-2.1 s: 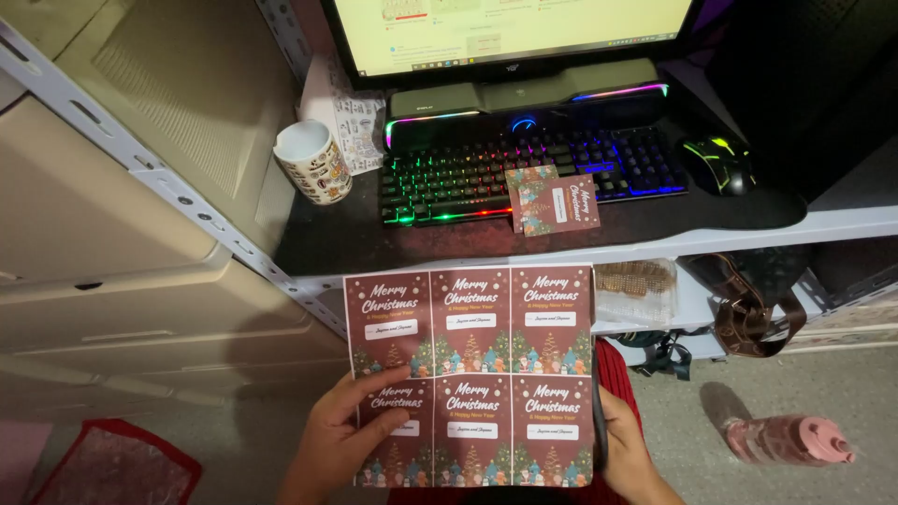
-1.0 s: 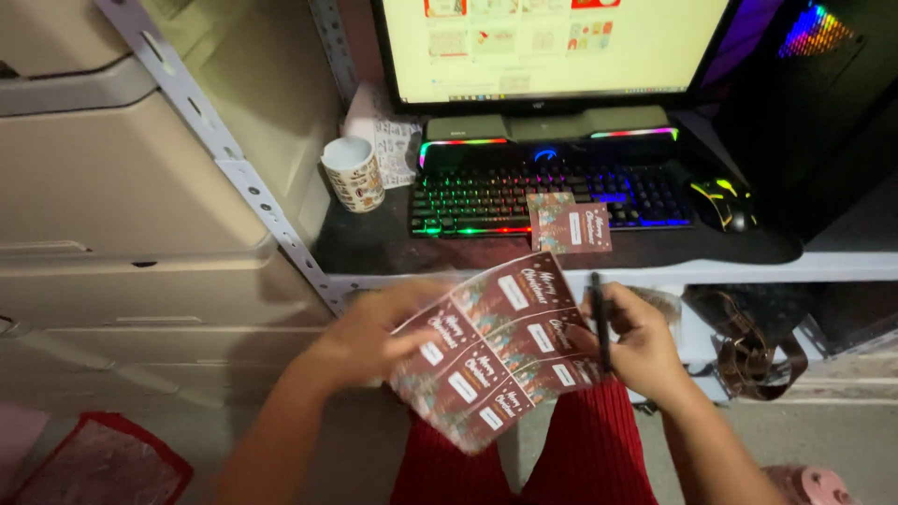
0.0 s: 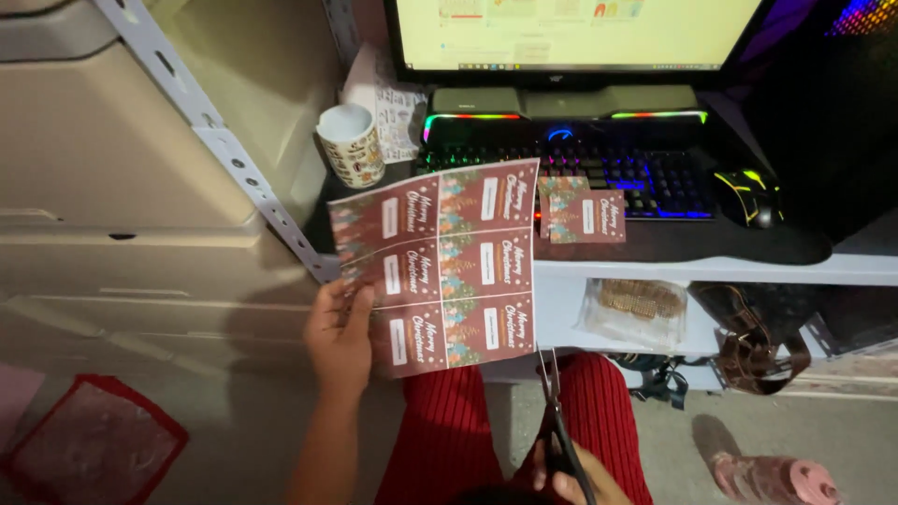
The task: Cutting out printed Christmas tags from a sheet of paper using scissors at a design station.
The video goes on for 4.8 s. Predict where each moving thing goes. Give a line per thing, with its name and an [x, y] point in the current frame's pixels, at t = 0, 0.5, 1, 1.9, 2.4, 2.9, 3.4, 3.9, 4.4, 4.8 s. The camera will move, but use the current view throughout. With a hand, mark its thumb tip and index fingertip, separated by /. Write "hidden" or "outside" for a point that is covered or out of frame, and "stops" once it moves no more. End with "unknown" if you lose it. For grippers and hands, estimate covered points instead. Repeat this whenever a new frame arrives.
sheet of six red Christmas tags: [441, 268] [421, 266] [427, 272] [430, 274] [431, 274] [431, 274] [431, 273] [433, 274] [434, 275] [445, 285]
black-handled scissors: [557, 424] [550, 426] [563, 413] [563, 408] [564, 408] [564, 404] [566, 404] [565, 404] [564, 404] [572, 398]
left hand: [365, 292]/[358, 282] [340, 296]/[335, 292] [345, 301]/[338, 291] [349, 303]/[344, 294] [350, 304]/[344, 294] [351, 303]/[344, 293] [351, 304]/[345, 294] [353, 304]/[348, 293] [354, 306]/[348, 294] [363, 312]/[358, 302]
right hand: [552, 467]/[532, 469] [558, 483]/[526, 451] [566, 462]/[541, 472] [564, 460]/[544, 464] [563, 459]/[547, 465] [564, 458]/[546, 466] [568, 456]/[549, 468] [566, 455]/[552, 468] [560, 451]/[551, 473] [567, 448]/[549, 468]

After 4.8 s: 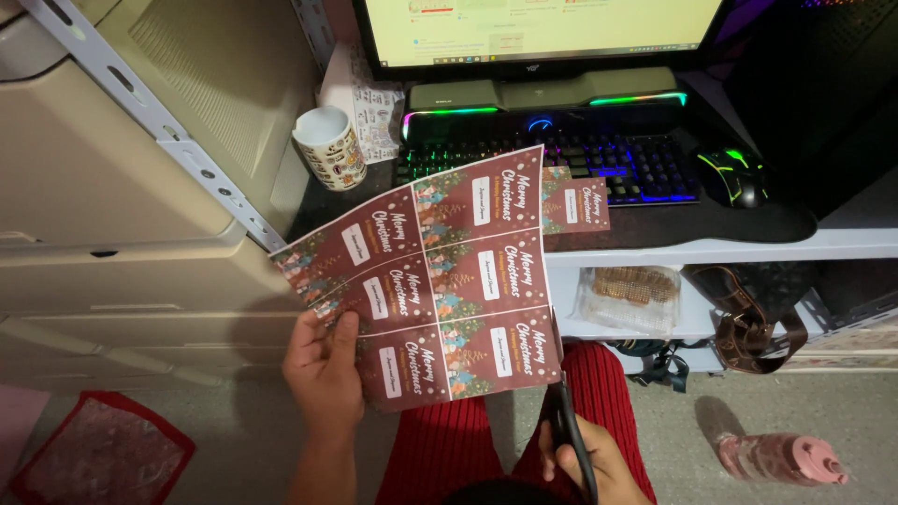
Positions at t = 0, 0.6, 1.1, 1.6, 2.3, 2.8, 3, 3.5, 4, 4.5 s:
sheet of six red Christmas tags: [431, 286] [437, 294] [443, 302] [445, 304] [451, 314] [455, 321] [458, 324] [466, 330] [474, 341] [481, 351]
black-handled scissors: [564, 393] [567, 392] [572, 390] [571, 389] [574, 390] [580, 389] [583, 389] [589, 389] [600, 377] [609, 357]
left hand: [348, 319]/[344, 308] [354, 326]/[347, 309] [360, 333]/[357, 318] [361, 334]/[356, 320] [363, 342]/[361, 328] [366, 347]/[365, 329] [370, 349]/[369, 330] [378, 354]/[376, 331] [384, 360]/[384, 338] [390, 365]/[390, 342]
right hand: [560, 444]/[544, 464] [551, 434]/[542, 453] [546, 421]/[542, 437] [545, 420]/[540, 428] [547, 415]/[532, 407] [555, 408]/[537, 406] [559, 409]/[541, 371] [561, 400]/[545, 369] [577, 393]/[556, 364] [578, 386]/[561, 366]

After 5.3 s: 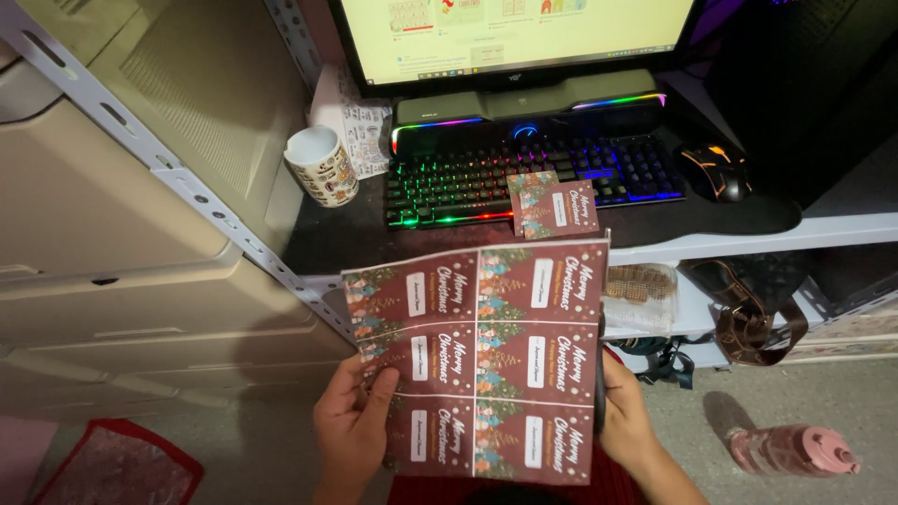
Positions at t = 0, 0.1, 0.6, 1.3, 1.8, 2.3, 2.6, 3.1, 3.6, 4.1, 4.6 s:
sheet of six red Christmas tags: [474, 359] [473, 357] [483, 373] [519, 321] [504, 332] [419, 290] [410, 288] [413, 298] stops
black-handled scissors: [600, 344] [603, 328] [609, 309] [666, 284] [656, 296] [586, 402] [573, 417] [573, 412] [573, 409] stops
left hand: [388, 377]/[388, 353] [388, 370]/[388, 352] [432, 339]/[444, 326] [441, 327]/[441, 329] [433, 347]/[446, 324] [330, 339]/[324, 317] [322, 344]/[312, 322] [326, 350]/[317, 327] stops
right hand: [571, 376]/[556, 360] [585, 368]/[568, 358] [574, 346]/[592, 331] [608, 330]/[626, 323] [594, 337]/[613, 332] [582, 451]/[557, 434] [582, 479]/[550, 469] [579, 465]/[554, 462] [576, 461]/[558, 458] [574, 462]/[559, 465] [571, 457]/[559, 466]

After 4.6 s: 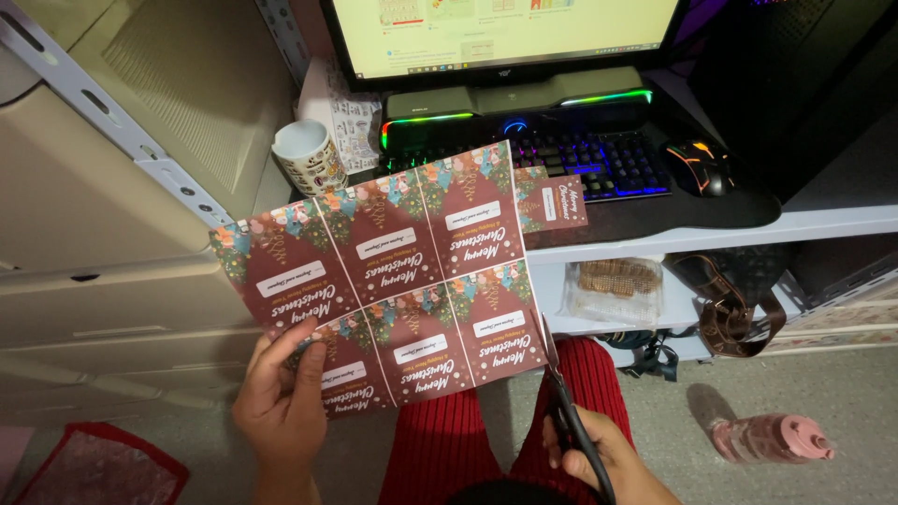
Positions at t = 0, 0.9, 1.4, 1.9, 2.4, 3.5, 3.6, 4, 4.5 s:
sheet of six red Christmas tags: [403, 295] [401, 294] [401, 293] [402, 291] [417, 302] [422, 310] [425, 317] stops
left hand: [320, 349]/[308, 326] [318, 350]/[307, 326] [319, 349]/[306, 325] [318, 347]/[304, 323] [329, 354]/[320, 332] [330, 361]/[324, 342] stops
right hand: [563, 446]/[551, 456] [567, 446]/[553, 461] [563, 441]/[551, 458] [559, 438]/[550, 456] [565, 433]/[550, 451] [543, 427]/[544, 442] [544, 426]/[542, 439] [543, 424]/[539, 437] [542, 425]/[537, 433]

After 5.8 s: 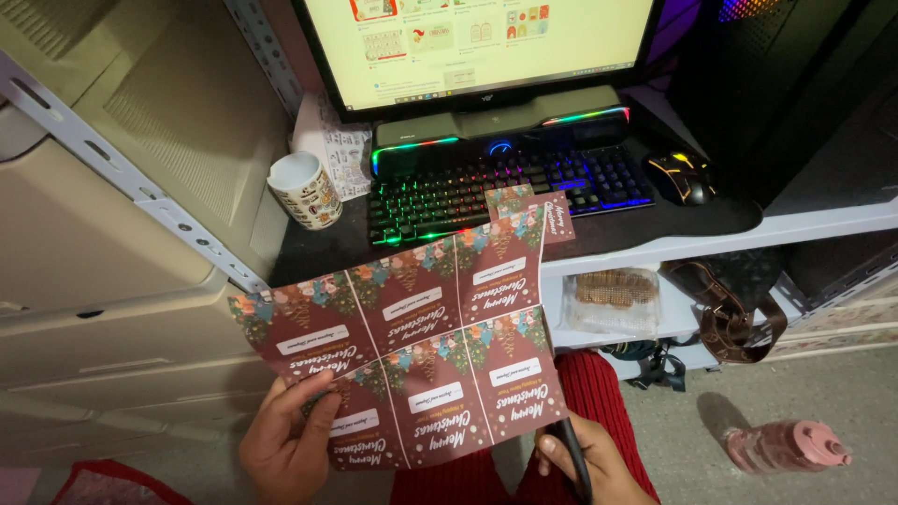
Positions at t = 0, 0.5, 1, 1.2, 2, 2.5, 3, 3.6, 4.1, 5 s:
sheet of six red Christmas tags: [422, 342] [428, 347] [427, 346] [435, 353] [436, 353] [437, 352] [436, 351] [434, 351] [433, 351] [441, 368]
black-handled scissors: [565, 408] [573, 414] [571, 414] [570, 397] [572, 394] [574, 394] [572, 394] [568, 391] [566, 391] [576, 391]
left hand: [332, 397]/[325, 375] [339, 403]/[336, 381] [337, 401]/[333, 378] [341, 400]/[337, 381] [345, 398]/[339, 372] [343, 399]/[339, 372] [345, 399]/[339, 369] [344, 400]/[339, 372] [343, 402]/[340, 374] [351, 418]/[348, 393]
right hand: [542, 435]/[540, 450] [543, 434]/[537, 440] [546, 430]/[529, 429] [547, 432]/[524, 410] [546, 436]/[530, 395] [546, 434]/[530, 386] [547, 431]/[528, 389] [548, 432]/[522, 394] [549, 429]/[529, 438] [557, 421]/[535, 385]

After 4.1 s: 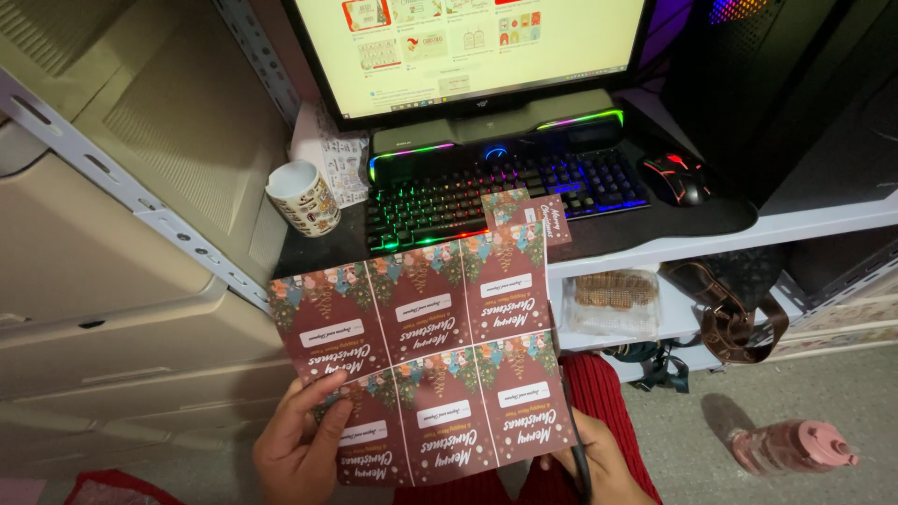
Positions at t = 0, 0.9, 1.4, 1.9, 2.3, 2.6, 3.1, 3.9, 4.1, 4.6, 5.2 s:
sheet of six red Christmas tags: [432, 355] [440, 372] [442, 371] [443, 371] [445, 375] [444, 376] [447, 380] [448, 379] [448, 379] [450, 386] [454, 389]
black-handled scissors: [565, 393] [575, 392] [576, 392] [579, 398] [580, 405] [582, 404] [584, 402] [583, 397] [583, 397] [586, 399] [586, 386]
left hand: [344, 407]/[340, 380] [351, 423]/[348, 398] [351, 424]/[349, 397] [352, 423]/[349, 396] [353, 420]/[350, 397] [351, 424]/[351, 402] [355, 426]/[354, 399] [356, 426]/[356, 399] [355, 427]/[356, 398] [355, 432]/[357, 409] [358, 436]/[361, 413]
right hand: [549, 431]/[530, 440] [557, 423]/[535, 388] [557, 426]/[532, 388] [551, 426]/[532, 394] [552, 431]/[534, 397] [549, 425]/[532, 392] [560, 418]/[536, 383] [556, 416]/[534, 386] [552, 417]/[532, 387] [550, 411]/[532, 381] [554, 408]/[534, 383]

